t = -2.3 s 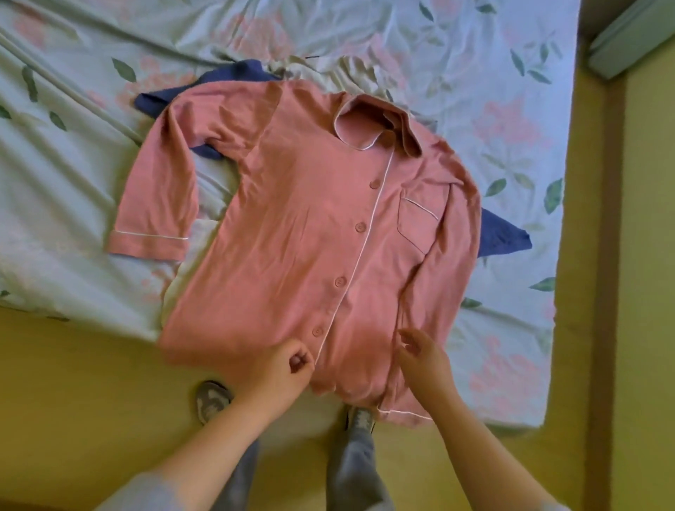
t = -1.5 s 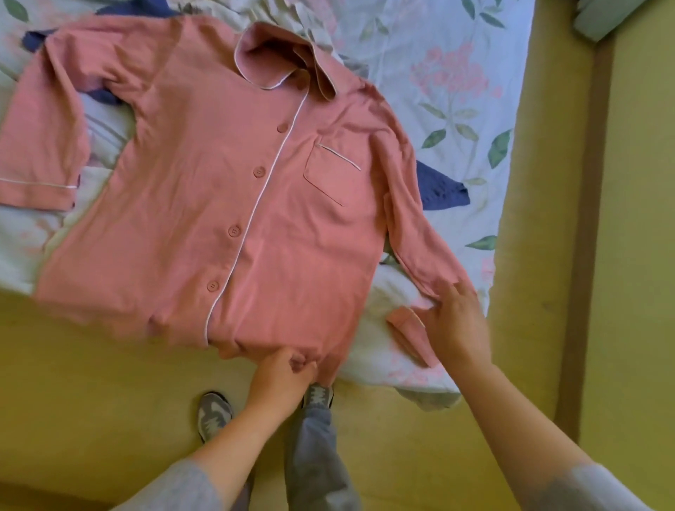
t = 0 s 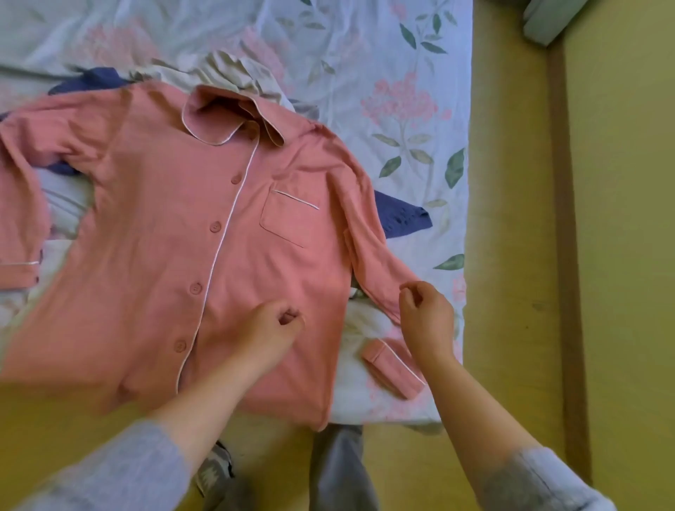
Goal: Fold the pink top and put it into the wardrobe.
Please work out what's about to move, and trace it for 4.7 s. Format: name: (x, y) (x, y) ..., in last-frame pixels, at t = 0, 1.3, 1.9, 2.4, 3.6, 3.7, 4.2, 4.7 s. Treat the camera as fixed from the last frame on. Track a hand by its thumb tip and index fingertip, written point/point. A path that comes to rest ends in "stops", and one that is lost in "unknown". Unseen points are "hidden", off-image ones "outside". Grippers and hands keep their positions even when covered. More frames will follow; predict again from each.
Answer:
pink pajama top: (195, 244) (203, 246) (213, 237) (225, 237) (317, 198) (328, 195) (355, 169) (363, 178)
left hand: (300, 322)/(303, 325) (382, 235)/(376, 249) (419, 280)/(406, 286) (446, 309)/(438, 308) (462, 266)/(465, 239) (482, 258)/(470, 237) (458, 215)/(457, 210) (462, 252)/(468, 202)
right hand: (411, 291)/(401, 296) (392, 163)/(396, 168) (416, 182)/(420, 198) (434, 247)/(435, 254) (522, 256)/(523, 268) (518, 260)/(519, 275) (539, 275)/(559, 301) (572, 309)/(559, 310)

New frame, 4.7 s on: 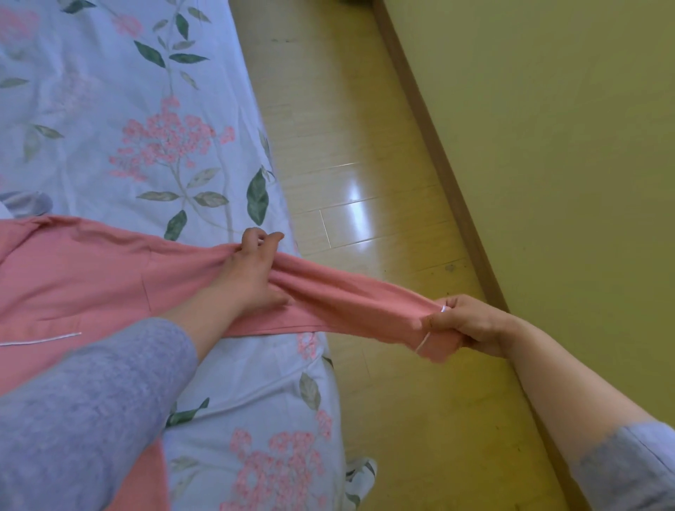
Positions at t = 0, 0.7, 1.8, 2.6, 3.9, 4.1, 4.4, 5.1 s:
pink pajama top: (74, 295) outside outside outside outside outside outside outside
left hand: (292, 299)/(281, 234) (243, 325)/(241, 332) outside outside outside outside outside outside
right hand: (415, 330)/(412, 327) (368, 227)/(356, 240) outside outside outside outside outside outside

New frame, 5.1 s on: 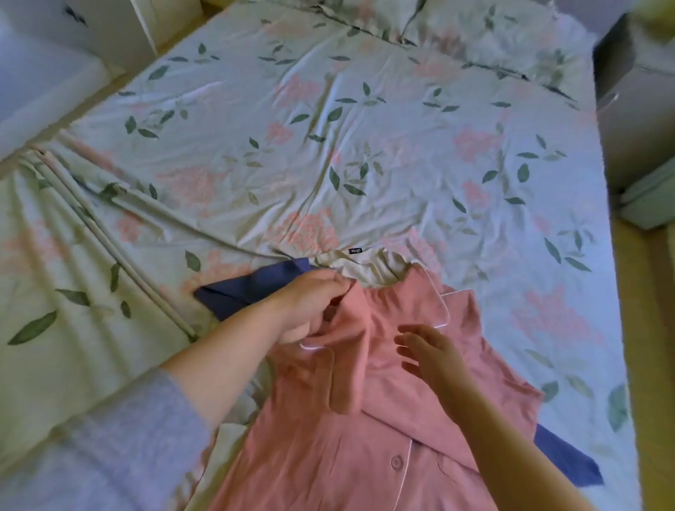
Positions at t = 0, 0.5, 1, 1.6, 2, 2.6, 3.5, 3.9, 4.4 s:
pink pajama top: (374, 432) (394, 455) (396, 451) (400, 449) (399, 444) (405, 426) (401, 447) outside outside
left hand: (349, 282)/(357, 289) (362, 368)/(369, 364) (374, 408)/(372, 365) (399, 387)/(394, 371) (405, 360)/(402, 313) (411, 361)/(395, 278) (385, 346)/(388, 335) (373, 400)/(369, 403) outside
right hand: (404, 339)/(395, 332) (443, 395)/(454, 404) (498, 405)/(506, 410) (490, 430)/(506, 418) (465, 398)/(502, 359) (449, 390)/(498, 336) (486, 396)/(489, 393) (490, 469)/(511, 471) outside

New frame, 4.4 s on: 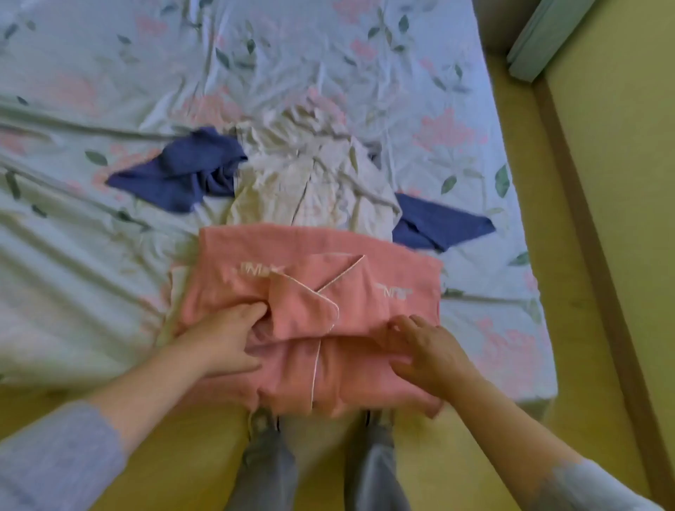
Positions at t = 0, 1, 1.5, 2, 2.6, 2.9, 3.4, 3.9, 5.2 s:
pink pajama top: (311, 321) (311, 325) (319, 324) (325, 303) (331, 244) (335, 250) (335, 251) (351, 255) (332, 212)
left hand: (265, 360)/(265, 323) (282, 341)/(279, 345) (314, 261)/(296, 219) (291, 234)/(269, 222) (294, 169)/(290, 136) (315, 201)/(300, 175) (357, 198)/(348, 176) (427, 211)/(421, 188) (355, 99)/(350, 89)
right hand: (393, 358)/(392, 327) (376, 360)/(358, 355) (370, 262)/(379, 243) (400, 233)/(434, 236) (401, 194)/(412, 168) (376, 222)/(392, 202) (427, 230)/(435, 234) (434, 260)/(438, 277) (431, 208)/(435, 232)

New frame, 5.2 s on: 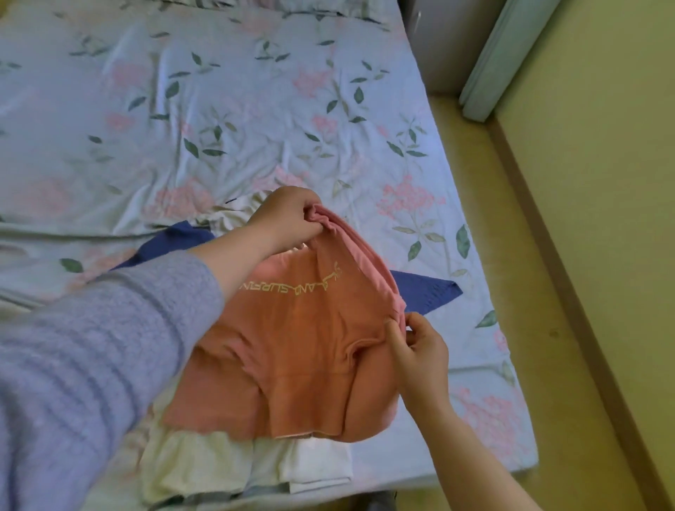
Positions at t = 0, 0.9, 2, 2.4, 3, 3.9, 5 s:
pink pajama top: (301, 337) (168, 343) (201, 347) (207, 349) (205, 343) (214, 329) (141, 478)
left hand: (312, 225)/(306, 222) (90, 243)/(94, 245) (145, 333)/(150, 342) (152, 340)/(149, 357) (155, 302)/(145, 315) (166, 343)/(162, 341) (28, 396)/(32, 424)
right hand: (391, 321)/(397, 345) (106, 332)/(100, 347) (213, 327)/(247, 327) (226, 340)/(241, 352) (235, 271)/(267, 265) (233, 342)/(256, 339) (264, 380)/(283, 429)

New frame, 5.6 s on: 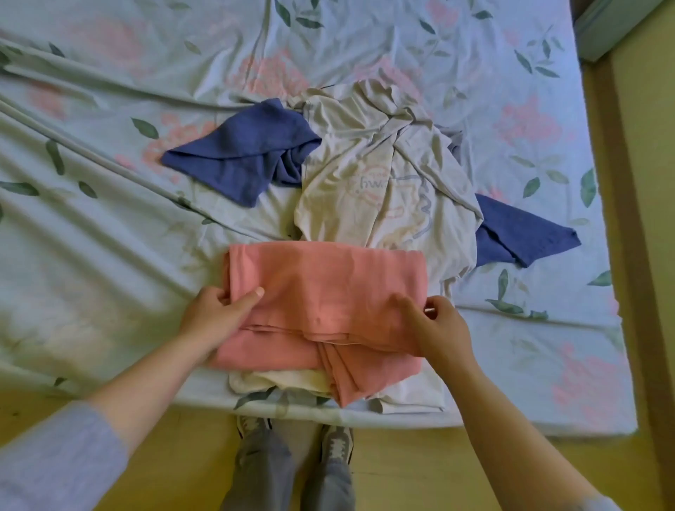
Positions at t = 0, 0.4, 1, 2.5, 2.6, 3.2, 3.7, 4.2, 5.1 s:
pink pajama top: (322, 311) (324, 312) (327, 310) (328, 278) (326, 274) (322, 295) (329, 299) (321, 306) (318, 308)
left hand: (261, 287)/(241, 307) (242, 311)/(245, 311) (323, 320)/(324, 320) (272, 200)/(280, 207) (234, 180)/(268, 206) (314, 188)/(294, 217) (308, 232)/(263, 228) (239, 327)/(232, 318) (241, 337)/(237, 339)
right hand: (401, 295)/(416, 318) (413, 289)/(406, 306) (410, 304)/(391, 305) (411, 208)/(383, 209) (410, 210)/(378, 208) (384, 304)/(386, 302) (381, 290)/(378, 290) (386, 316)/(380, 318) (377, 324)/(367, 335)

